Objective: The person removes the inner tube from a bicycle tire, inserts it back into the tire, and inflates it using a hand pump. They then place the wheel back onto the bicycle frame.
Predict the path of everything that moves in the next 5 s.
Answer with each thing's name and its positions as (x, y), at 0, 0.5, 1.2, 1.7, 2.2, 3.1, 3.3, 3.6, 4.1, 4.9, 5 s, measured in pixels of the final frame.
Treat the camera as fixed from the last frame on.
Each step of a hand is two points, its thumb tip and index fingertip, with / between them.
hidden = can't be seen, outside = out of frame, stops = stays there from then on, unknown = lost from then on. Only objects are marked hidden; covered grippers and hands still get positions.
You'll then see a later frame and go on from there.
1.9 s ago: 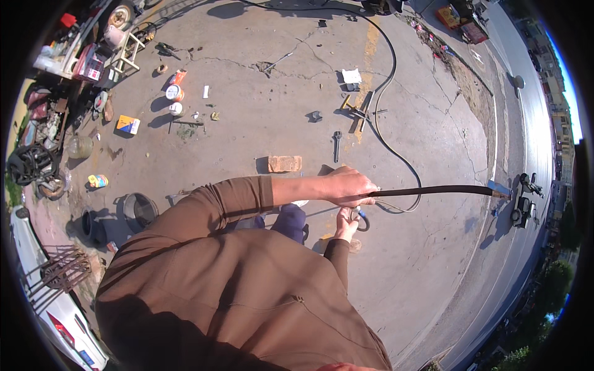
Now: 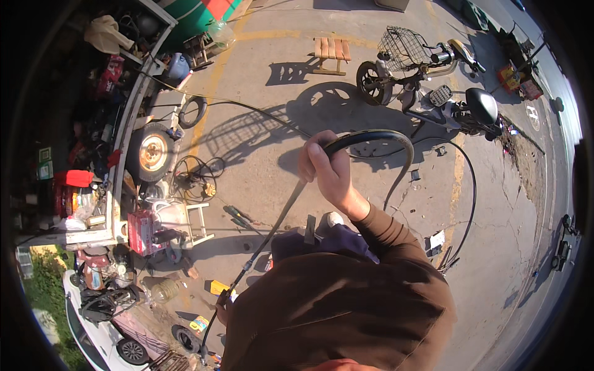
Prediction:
black air hose with metal inflator nozzle: (320, 150) (210, 129) (160, 73) (140, 57) (146, 63) (366, 205) stops
left hand: (225, 297)/(219, 295) (182, 219)/(186, 212) (124, 142)/(123, 146) (87, 112)/(87, 109) (93, 64)/(95, 61) (117, 30)/(116, 29) (114, 29)/(114, 29) (113, 29)/(112, 30) (190, 62)/(189, 63) (283, 106)/(282, 107) (289, 130)/(293, 134)
right hand: (312, 147)/(310, 148) (183, 65)/(187, 68) (235, 38)/(230, 37) (194, 50)/(197, 53) (155, 62)/(153, 61) (190, 123)/(192, 127) (193, 122)/(195, 124) (189, 121)/(192, 121) (209, 189)/(210, 188) (203, 195)/(206, 192) (204, 194)/(206, 192)

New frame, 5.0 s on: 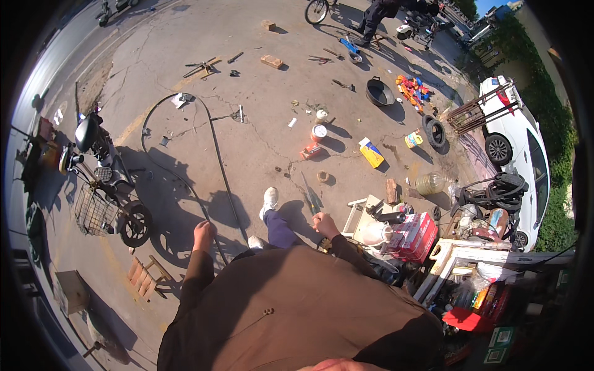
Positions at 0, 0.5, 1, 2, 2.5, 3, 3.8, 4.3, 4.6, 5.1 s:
left hand: (207, 222)/(209, 219) (184, 247)/(187, 247) (203, 185)/(206, 189) (195, 139)/(196, 141) (205, 115)/(205, 118) (193, 41)/(191, 46) outside outside outside outside
right hand: (315, 219)/(312, 221) (320, 206)/(319, 207) (287, 133)/(286, 134) (279, 76)/(278, 79) (284, 66)/(284, 69) (263, 43)/(263, 46) (232, 41)/(233, 43) (242, 44)/(243, 46) (228, 37)/(228, 40) (287, 71)/(286, 72)

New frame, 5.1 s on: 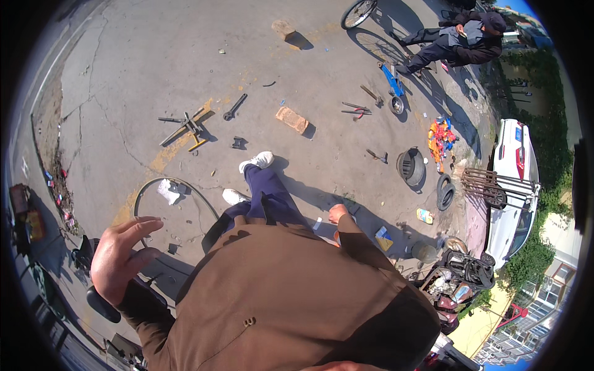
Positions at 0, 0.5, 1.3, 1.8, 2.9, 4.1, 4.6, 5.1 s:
left hand: (160, 256)/(155, 225) (208, 155)/(206, 140) (324, 113)/(326, 110) (344, 118)/(344, 116) (355, 210)/(355, 212) (361, 207)/(358, 209) (361, 196)/(360, 197) (351, 166)/(351, 164)
right hand: (328, 209)/(327, 211) (296, 171)/(294, 173) (275, 247)/(275, 246) (279, 217)/(278, 215) (237, 240)/(236, 236) (247, 218)/(247, 214) (237, 213)/(233, 208) (302, 266)/(299, 263)

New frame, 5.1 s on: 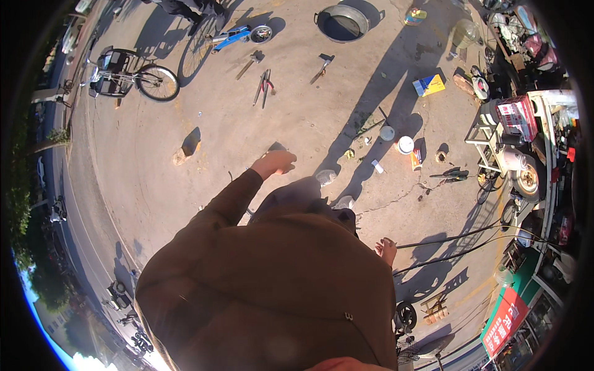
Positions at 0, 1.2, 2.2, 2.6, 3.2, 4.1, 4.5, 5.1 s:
left hand: (292, 171)/(292, 164) (245, 203)/(250, 201) (257, 202)/(261, 200) (248, 191)/(252, 190) (187, 211)/(190, 208) (148, 196)/(154, 194) (138, 180)/(140, 179) (128, 185)/(133, 182)
right hand: (385, 239)/(384, 237) (345, 142)/(346, 143) (210, 63)/(214, 63) (209, 91)/(213, 91) (172, 107)/(176, 107) (139, 107)/(142, 108) (141, 102)/(144, 103) (151, 109)/(152, 111)

